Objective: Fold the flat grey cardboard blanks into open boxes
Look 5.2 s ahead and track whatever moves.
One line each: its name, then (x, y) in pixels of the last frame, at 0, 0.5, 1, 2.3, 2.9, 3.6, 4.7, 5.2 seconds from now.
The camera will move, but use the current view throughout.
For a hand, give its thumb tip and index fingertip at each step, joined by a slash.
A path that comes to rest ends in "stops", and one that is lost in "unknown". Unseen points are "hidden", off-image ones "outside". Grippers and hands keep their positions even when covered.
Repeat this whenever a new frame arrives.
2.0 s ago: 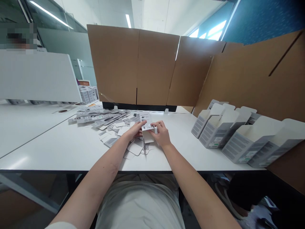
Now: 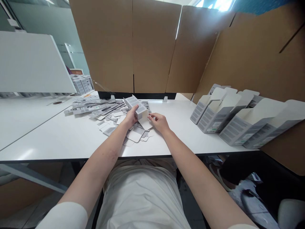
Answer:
left hand: (139, 105)/(140, 106) (141, 106)/(143, 108) (144, 107)/(146, 109) (146, 109)/(146, 110) (144, 107)/(145, 110) unknown
right hand: (147, 116)/(147, 116) (146, 118)/(148, 117) (145, 119)/(147, 115) (147, 119)/(151, 123) (147, 118)/(152, 123) stops

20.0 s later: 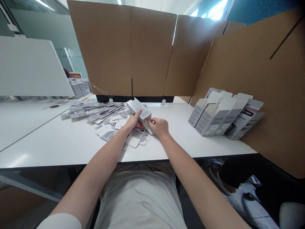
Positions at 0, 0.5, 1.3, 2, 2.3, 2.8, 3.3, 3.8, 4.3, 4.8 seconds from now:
grey printed cardboard box: (140, 111) (141, 111) (140, 111) (138, 110) (130, 105) (132, 104) (130, 104) (132, 105) (132, 107) (138, 109)
left hand: (141, 108)/(143, 117) (144, 109)/(144, 117) (143, 109)/(144, 117) (138, 107)/(142, 116) (133, 103)/(135, 108) (142, 108)/(138, 107) (135, 103)/(137, 107) (137, 104)/(138, 108) (135, 103)/(137, 108) (144, 110)/(141, 111)
right hand: (147, 120)/(150, 125) (149, 120)/(150, 124) (149, 120)/(150, 125) (149, 119)/(151, 125) (153, 115)/(157, 115) (154, 117)/(156, 121) (154, 110)/(153, 118) (152, 112)/(152, 120) (146, 118)/(151, 108) (144, 120)/(150, 110)

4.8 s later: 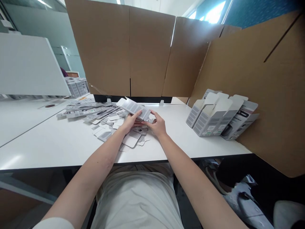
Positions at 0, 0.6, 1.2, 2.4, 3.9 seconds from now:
grey printed cardboard box: (136, 109) (135, 109) (119, 104) (139, 111) (138, 112)
right hand: (143, 120)/(148, 111) (142, 121)/(147, 112) (145, 117)/(146, 114) (149, 116)/(150, 123) (143, 120)/(152, 128)

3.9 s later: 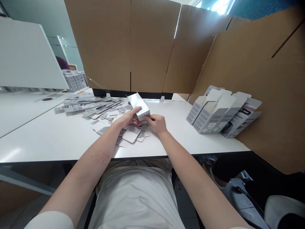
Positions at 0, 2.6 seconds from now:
grey printed cardboard box: (140, 106) (257, 120)
left hand: (143, 106)/(143, 115) (144, 123)/(141, 119)
right hand: (144, 116)/(152, 124) (187, 136)/(191, 131)

